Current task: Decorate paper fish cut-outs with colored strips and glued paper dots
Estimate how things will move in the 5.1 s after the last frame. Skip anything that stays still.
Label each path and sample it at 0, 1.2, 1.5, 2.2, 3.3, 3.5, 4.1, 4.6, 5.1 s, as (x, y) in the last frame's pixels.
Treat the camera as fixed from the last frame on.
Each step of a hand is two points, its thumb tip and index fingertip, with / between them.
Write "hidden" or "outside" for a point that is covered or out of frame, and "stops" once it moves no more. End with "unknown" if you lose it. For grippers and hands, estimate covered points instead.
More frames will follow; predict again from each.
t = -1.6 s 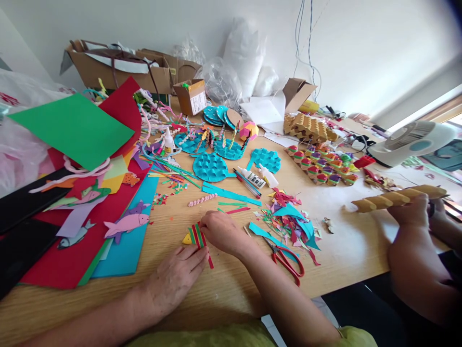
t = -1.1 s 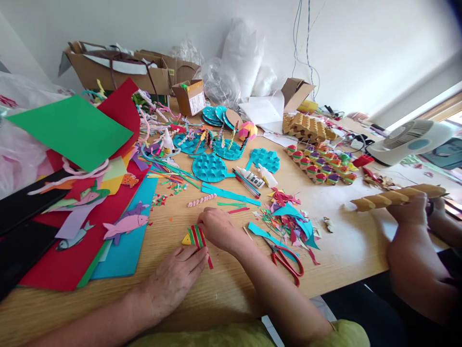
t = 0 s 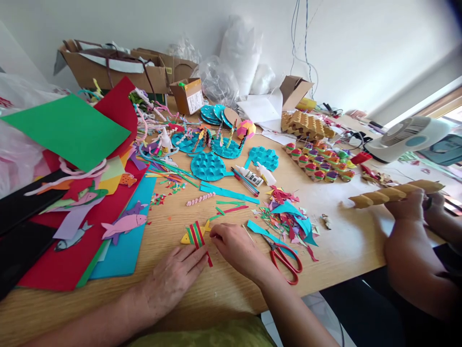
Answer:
short green paper strip: (214, 218) (215, 216) (214, 217) (216, 217) (215, 219) (213, 219) (205, 224) stops
left hand: (195, 264)/(209, 259) (188, 212)/(203, 212) (189, 212)/(202, 212) (216, 209)/(210, 218) (215, 219)/(208, 224) (211, 221)/(204, 224) (201, 222)/(202, 226) stops
right hand: (216, 237)/(211, 241) (225, 212)/(223, 213) (226, 209)/(222, 211) (219, 220)/(222, 219) (217, 229)/(213, 230) (216, 231)/(213, 235) (208, 238)/(206, 241) stops

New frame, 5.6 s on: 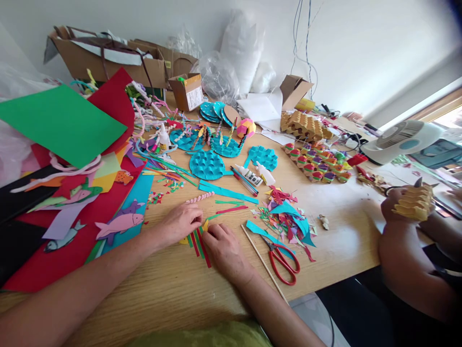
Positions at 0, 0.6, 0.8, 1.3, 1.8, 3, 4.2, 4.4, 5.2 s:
left hand: (200, 221)/(199, 226) (200, 221)/(199, 226) (201, 221)/(200, 226) (200, 219)/(201, 224) (200, 220)/(201, 226) (195, 252)/(206, 251) stops
right hand: (205, 238)/(203, 242) (205, 238)/(203, 242) (205, 238)/(204, 241) (206, 239)/(204, 243) (211, 248)/(208, 251) (206, 225)/(202, 232) (204, 223)/(203, 229) stops

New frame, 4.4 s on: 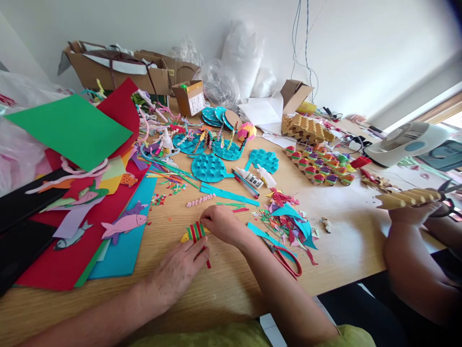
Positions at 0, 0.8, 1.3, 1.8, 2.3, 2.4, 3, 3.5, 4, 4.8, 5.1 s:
left hand: (194, 254)/(206, 252) (196, 254)/(207, 252) (196, 255)/(207, 251) (197, 255)/(206, 253) (196, 255)/(206, 253) (196, 255)/(206, 253) (197, 255)/(207, 253) (196, 256)/(207, 254) (194, 255)/(207, 253) (183, 264)/(205, 259) (169, 250)/(177, 238)
right hand: (206, 220)/(202, 224) (205, 223)/(202, 227) (206, 226)/(203, 231) (205, 227)/(204, 232) (206, 224)/(204, 229) (206, 224)/(204, 229) (206, 226)/(204, 232) (203, 221)/(200, 225) (207, 219)/(204, 223) (218, 234)/(210, 237) (220, 238)/(213, 240)

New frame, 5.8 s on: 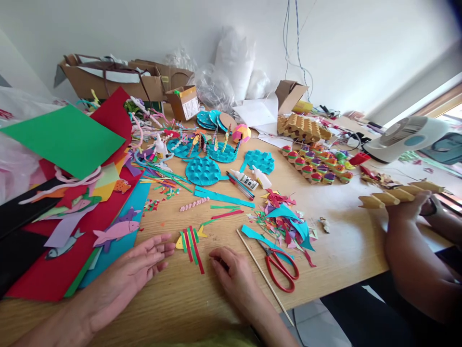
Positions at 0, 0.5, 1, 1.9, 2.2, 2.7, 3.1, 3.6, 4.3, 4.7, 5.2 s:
yellow paper fish with red and green stripes: (190, 239) (190, 239) (190, 238) (191, 238) (188, 234) (189, 236) (191, 237) (198, 232) (196, 227) (195, 227) (187, 221)
short green paper strip: (196, 236) (196, 236) (197, 235) (197, 235) (194, 231) (199, 233) (201, 233) (206, 228) (204, 224) (203, 224) (196, 220)
left hand: (167, 251)/(172, 237) (178, 253)/(183, 242) (180, 242)/(183, 238) (179, 238)/(189, 230) (179, 235)/(186, 225) (175, 231)/(180, 218) (178, 234)/(184, 223) (183, 230)/(187, 229) (188, 232)/(186, 231) (191, 233)/(189, 223) (183, 227)/(184, 219)
right hand: (215, 261)/(207, 261) (216, 262)/(207, 263) (215, 262)/(206, 263) (215, 262)/(207, 264) (217, 260)/(209, 262) (215, 237)/(207, 234) (200, 243)/(198, 238) (203, 235)/(201, 235) (201, 229)/(201, 230) (200, 229)/(200, 231) (199, 230)/(199, 223)

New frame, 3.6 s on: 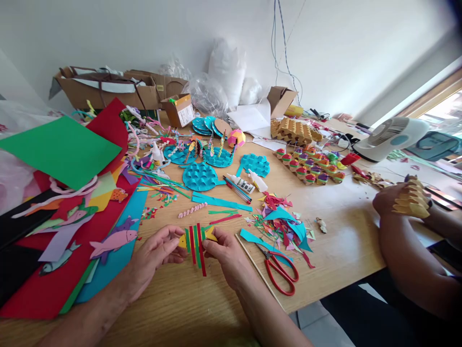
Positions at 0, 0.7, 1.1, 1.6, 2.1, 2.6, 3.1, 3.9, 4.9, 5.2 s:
yellow paper fish with red and green stripes: (196, 238) (194, 234) (193, 233) (185, 228) (119, 194) (111, 190) stops
short green paper strip: (204, 234) (202, 230) (200, 230) (193, 226) (127, 190) (117, 187) stops
left hand: (181, 237)/(185, 236) (186, 239)/(184, 238) (188, 240)/(187, 230) (181, 234)/(182, 226) (119, 199)/(111, 191) (114, 191)/(104, 186) (97, 192)/(101, 184) (189, 241)/(200, 241) (199, 255)/(196, 266) (198, 256)/(195, 268)
right hand: (201, 241)/(199, 241) (199, 235)/(199, 236) (198, 235)/(198, 237) (196, 236)/(196, 229) (206, 247)/(206, 245) (206, 254)/(205, 254) (208, 257)/(205, 258) (196, 273)/(204, 282) unknown

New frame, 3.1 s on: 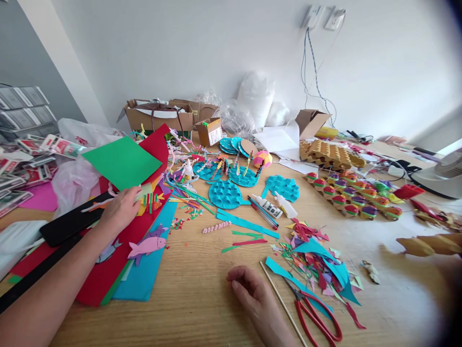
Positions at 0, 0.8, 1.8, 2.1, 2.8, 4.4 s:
pink paper fish: (149, 246) (149, 246) (149, 246) (149, 246) (149, 246) (142, 223)
left hand: (142, 199)/(145, 192) (214, 259)/(225, 262) (221, 277)/(218, 288) (221, 278)/(217, 290) unknown
right hand: (232, 282)/(229, 282) (218, 296)/(226, 309) unknown

